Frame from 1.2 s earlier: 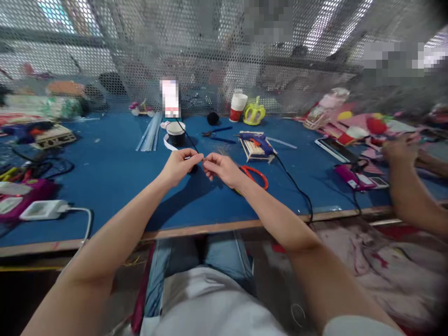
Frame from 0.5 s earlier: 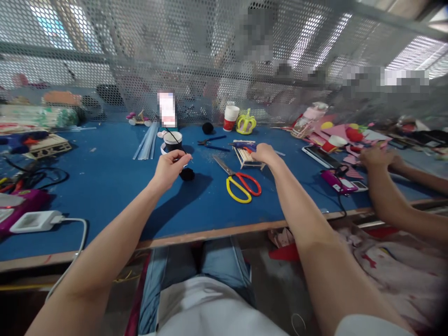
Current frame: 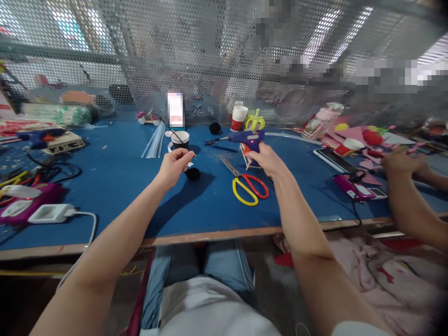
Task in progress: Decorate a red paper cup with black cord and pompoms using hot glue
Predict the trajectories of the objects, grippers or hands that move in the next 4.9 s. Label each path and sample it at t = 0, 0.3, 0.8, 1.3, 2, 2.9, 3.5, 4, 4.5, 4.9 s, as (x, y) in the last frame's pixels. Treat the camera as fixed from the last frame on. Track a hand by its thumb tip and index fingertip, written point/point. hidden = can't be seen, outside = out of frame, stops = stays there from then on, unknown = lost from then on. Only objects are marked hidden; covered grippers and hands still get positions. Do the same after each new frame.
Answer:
blue hot glue gun: (250, 138) (230, 154) (225, 160) (225, 159) (225, 160) (225, 161) (225, 163) (254, 142) (255, 148) (256, 148)
right hand: (245, 152)/(246, 149) (226, 165)/(228, 167) (222, 171)/(225, 174) (221, 171)/(224, 173) (221, 172)/(223, 172) (222, 172)/(224, 172) (221, 175)/(227, 178) (248, 149)/(251, 153) (255, 151)/(262, 155) (259, 152)/(264, 153)

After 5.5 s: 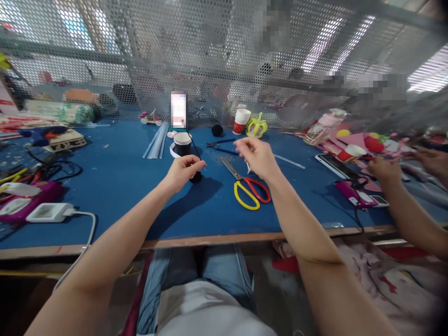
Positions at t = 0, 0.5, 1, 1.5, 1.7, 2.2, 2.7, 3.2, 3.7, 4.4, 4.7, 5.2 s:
black cord piece: (197, 151) (210, 155) (214, 159) (223, 158) (222, 159) (227, 159) stops
left hand: (206, 162)/(203, 168) (216, 179)/(214, 184) (217, 184)/(214, 189) (210, 178)/(209, 178) (210, 180)/(208, 181) (214, 172)/(211, 174) (213, 169)/(209, 171) (216, 172)/(212, 174) (210, 169)/(208, 170) (214, 170)/(212, 172) (211, 170)/(209, 171) (215, 171)/(211, 174)
right hand: (236, 144)/(233, 148) (209, 171)/(208, 168) (211, 178)/(212, 178) (211, 173)/(215, 176) (211, 171)/(215, 174) (216, 158)/(220, 161) (218, 157)/(219, 163) (220, 155)/(222, 159) (216, 160)/(220, 163) (220, 155)/(222, 161) (217, 158)/(222, 163) (220, 154)/(221, 162)

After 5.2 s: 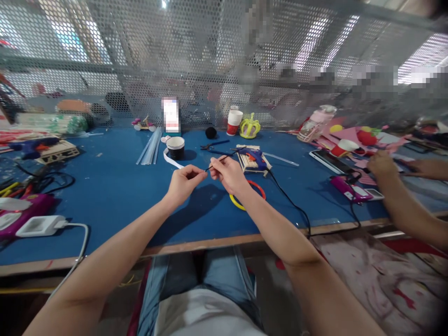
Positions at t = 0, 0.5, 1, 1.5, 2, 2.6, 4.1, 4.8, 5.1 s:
black cord piece: (221, 161) (221, 161) (220, 161) (222, 160) (219, 161) (216, 165) (210, 170) (203, 165) (204, 166)
left hand: (207, 175)/(204, 177) (203, 175)/(203, 177) (206, 175)/(203, 177) (205, 176)/(205, 178) (205, 175)/(203, 176) (201, 174)/(201, 176) (203, 174)/(206, 171) (199, 166)/(198, 165) (202, 168)/(201, 167)
right hand: (211, 158)/(213, 165) (209, 160)/(216, 165) (211, 159)/(214, 166) (210, 159)/(216, 165) (210, 161)/(215, 166) (207, 163)/(212, 169) (205, 163)/(209, 169) (204, 171)/(209, 168) (204, 170)/(207, 173)

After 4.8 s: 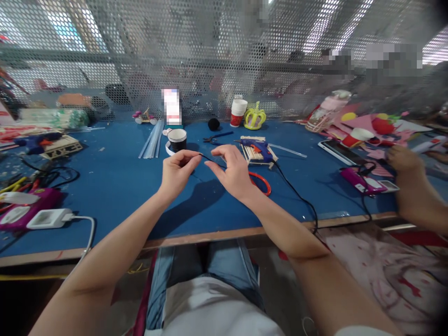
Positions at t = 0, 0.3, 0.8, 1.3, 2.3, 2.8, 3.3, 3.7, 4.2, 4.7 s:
black cord piece: (206, 157) (207, 159) (206, 158) (206, 160) (213, 176) (208, 175) (198, 160) (199, 162) (188, 161) (191, 166)
left hand: (201, 158)/(201, 157) (204, 161)/(204, 160) (206, 159)/(203, 161) (204, 160)/(202, 161) (203, 159)/(201, 161) (204, 161)/(202, 161) (195, 156)/(194, 155) (197, 157)/(195, 157) (179, 147)/(175, 146) (185, 152)/(181, 152)
right hand: (206, 163)/(212, 161) (207, 162)/(210, 166) (207, 160)/(209, 166) (207, 160)/(207, 167) (205, 164)/(207, 170) (200, 168)/(206, 168) (196, 177)/(190, 164) (196, 174)/(197, 174) (194, 181)/(198, 181) (195, 188)/(196, 179)

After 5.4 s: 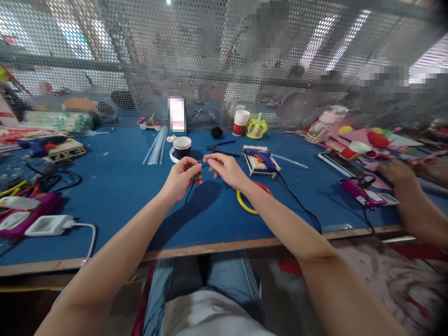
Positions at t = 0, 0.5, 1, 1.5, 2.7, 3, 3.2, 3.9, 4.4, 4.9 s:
black cord piece: (195, 175) (205, 168) (209, 170) (209, 173) (209, 172) (210, 173) (210, 171) (208, 168) (208, 172) (210, 173)
black pompom: (208, 174) (213, 164) stops
left hand: (204, 165)/(197, 167) (210, 170)/(203, 170) (210, 172)/(206, 173) (208, 175)/(207, 176) (211, 174)/(207, 175) (212, 176)/(208, 176) (211, 174)/(207, 175) (208, 171)/(205, 171) (206, 173)/(207, 176) (210, 175)/(209, 176)
right hand: (208, 161)/(203, 159) (210, 170)/(209, 172) (211, 169)/(211, 172) stops

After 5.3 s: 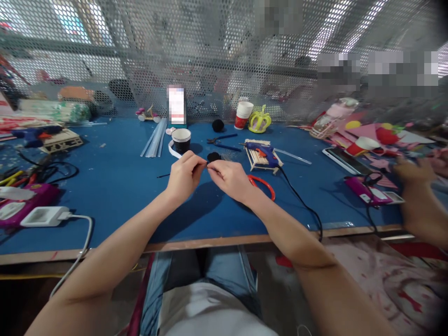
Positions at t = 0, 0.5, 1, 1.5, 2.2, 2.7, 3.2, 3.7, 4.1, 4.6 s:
black cord piece: (206, 165) (210, 168) (207, 165) (208, 164) (201, 160) (202, 161) (197, 158) (189, 150) (194, 145) (202, 151)
red and yellow scissors: (257, 187) (257, 187) (257, 187) (257, 187) (257, 187) (248, 186) (249, 180) (232, 195) (226, 194) (223, 191)
left hand: (204, 165)/(207, 168) (209, 169)/(208, 170) (204, 165)/(207, 168) (207, 166)/(207, 166) (205, 164)/(201, 161) (207, 163)/(202, 161) (202, 158)/(198, 158) (193, 143)/(189, 143) (195, 144)/(193, 143) (203, 153)/(200, 152)
right hand: (210, 170)/(208, 173) (212, 165)/(214, 169) (211, 168)/(209, 173) (210, 168)/(212, 173) (219, 165)/(216, 159) (250, 189)/(248, 181) (240, 183)/(237, 176) (243, 188)/(216, 190) (228, 184)/(210, 190) (225, 178)/(208, 185)

